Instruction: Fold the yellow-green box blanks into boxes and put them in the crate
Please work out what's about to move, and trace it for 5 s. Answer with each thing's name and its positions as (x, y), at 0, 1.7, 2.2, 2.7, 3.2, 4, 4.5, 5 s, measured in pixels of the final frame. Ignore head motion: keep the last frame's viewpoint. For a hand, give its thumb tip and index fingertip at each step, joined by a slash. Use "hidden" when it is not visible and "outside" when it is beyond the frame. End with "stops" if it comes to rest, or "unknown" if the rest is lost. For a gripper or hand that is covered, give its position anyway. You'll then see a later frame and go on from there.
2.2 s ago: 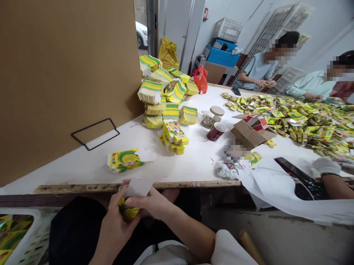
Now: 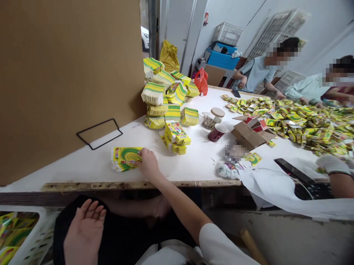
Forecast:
yellow-green box blank: (128, 155) (118, 198) (132, 207) (129, 198) (128, 199) hidden hidden hidden
yellow-green box blank: hidden (130, 157) (130, 157) (130, 157) (130, 157) (128, 157) (114, 176) (112, 210)
left hand: (83, 203)/(92, 201) (114, 218)/(95, 181) (140, 207)/(130, 196) (136, 203)/(123, 188) (136, 209)/(129, 192) (93, 201)/(97, 198) (108, 198)/(117, 186) (111, 208)/(109, 189)
right hand: (136, 162)/(138, 155) (131, 196)/(124, 203) (120, 204)/(118, 184) (135, 194)/(122, 184) (132, 208)/(128, 186) (137, 160)/(139, 156) (130, 179)/(131, 175) (128, 206)/(134, 198)

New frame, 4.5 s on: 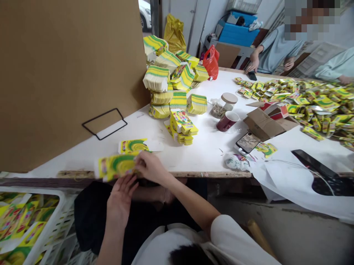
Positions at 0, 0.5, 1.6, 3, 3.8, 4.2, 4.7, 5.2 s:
yellow-green box blank: (119, 166) (118, 198) (111, 192) (137, 188) hidden hidden hidden hidden
yellow-green box blank: (134, 146) (134, 146) (134, 146) (134, 146) (134, 146) (134, 145) (109, 193) (112, 191)
left hand: (114, 187)/(123, 175) (117, 196)/(115, 178) (101, 194)/(112, 190) (143, 192)/(129, 176) outside/(38, 209) (82, 197)/(102, 186) (104, 193)/(106, 174) (100, 195)/(114, 189)
right hand: (136, 168)/(136, 164) (134, 194)/(139, 187) (123, 202)/(127, 188) (141, 187)/(125, 177) (143, 159)/(143, 153) (144, 151)/(143, 147) (125, 202)/(133, 184) (123, 200)/(126, 187)

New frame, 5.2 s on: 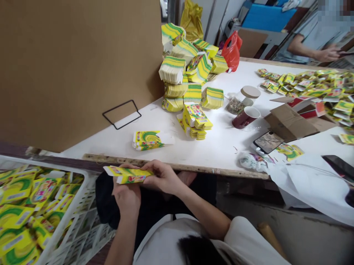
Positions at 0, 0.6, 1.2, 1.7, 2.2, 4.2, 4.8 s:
yellow-green box blank: (129, 174) (148, 180) (145, 182) (148, 178) hidden hidden hidden
yellow-green box blank: (148, 138) (148, 138) (148, 138) (148, 138) (149, 139) (126, 182) (121, 181)
left hand: (119, 177)/(130, 173) (158, 187)/(148, 164) (158, 181)/(139, 165) (155, 187)/(149, 171) (2, 213)/(29, 189) unknown
right hand: (138, 184)/(140, 173) (149, 178)/(144, 169) (147, 186)/(134, 173) (152, 188)/(149, 182) (158, 143)/(157, 139) (145, 181)/(143, 167) (131, 206)/(133, 181)

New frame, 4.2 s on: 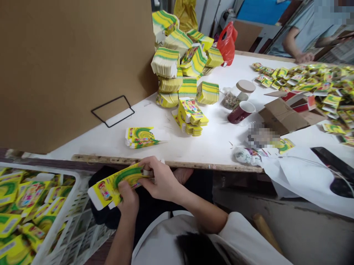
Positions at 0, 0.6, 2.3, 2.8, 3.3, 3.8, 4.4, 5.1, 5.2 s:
yellow-green box blank: (119, 183) (113, 182) (144, 175) (144, 177) hidden hidden hidden hidden hidden
yellow-green box blank: (141, 135) (141, 135) (141, 135) (141, 135) (141, 135) (138, 137) (117, 183) (116, 191) (105, 193)
right hand: (141, 181)/(138, 167) (126, 207)/(127, 181) (145, 180)/(135, 157) (146, 186)/(144, 180) (153, 145)/(152, 140) (146, 139)/(155, 137) (144, 180)/(147, 178) (140, 194)/(146, 177) (136, 199)/(142, 181)

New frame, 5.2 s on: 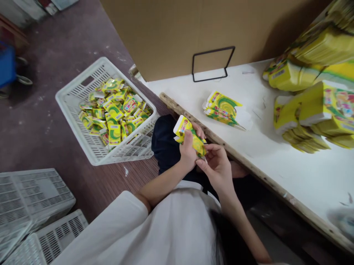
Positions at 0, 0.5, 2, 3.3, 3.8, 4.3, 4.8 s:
yellow-green box blank: (191, 137) (209, 143) (213, 164) (155, 123) hidden hidden hidden
yellow-green box blank: (223, 106) (223, 106) (223, 106) (223, 106) (223, 106) (204, 124) (194, 142)
left hand: (189, 131)/(198, 135) (205, 138)/(207, 136) (217, 175)/(221, 151) (157, 130)/(166, 118) (185, 129)/(188, 129) (197, 133)/(202, 127) (187, 144)/(195, 127)
right hand: (198, 158)/(207, 147) (218, 152)/(218, 152) unknown

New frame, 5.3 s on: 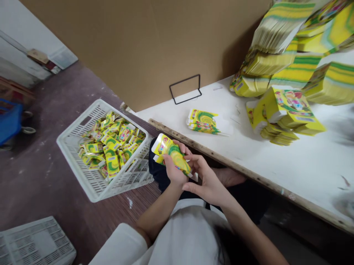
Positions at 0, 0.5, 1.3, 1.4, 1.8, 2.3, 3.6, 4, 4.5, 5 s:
yellow-green box blank: (173, 155) (197, 154) (203, 166) (204, 162) (199, 160) (200, 159) hidden hidden hidden hidden
yellow-green box blank: (203, 120) (203, 120) (203, 120) (203, 120) (203, 120) (203, 120) (184, 157) (190, 152) (195, 159) (202, 164)
left hand: (164, 152)/(180, 143) (181, 154)/(183, 143) (205, 175)/(204, 157) (205, 174)/(203, 152) (199, 170)/(198, 153) (201, 169)/(199, 152) (180, 155)/(185, 146) (189, 156)/(185, 150) (199, 173)/(194, 144) (202, 171)/(202, 154)
right hand: (182, 182)/(186, 159) (210, 160)/(206, 159) (205, 164)/(201, 144) (201, 168)/(199, 147) (203, 168)/(197, 158) (205, 159)/(205, 140) (189, 170)/(195, 162) (198, 162)/(198, 157) (202, 166)/(200, 158) (203, 166)/(202, 142)

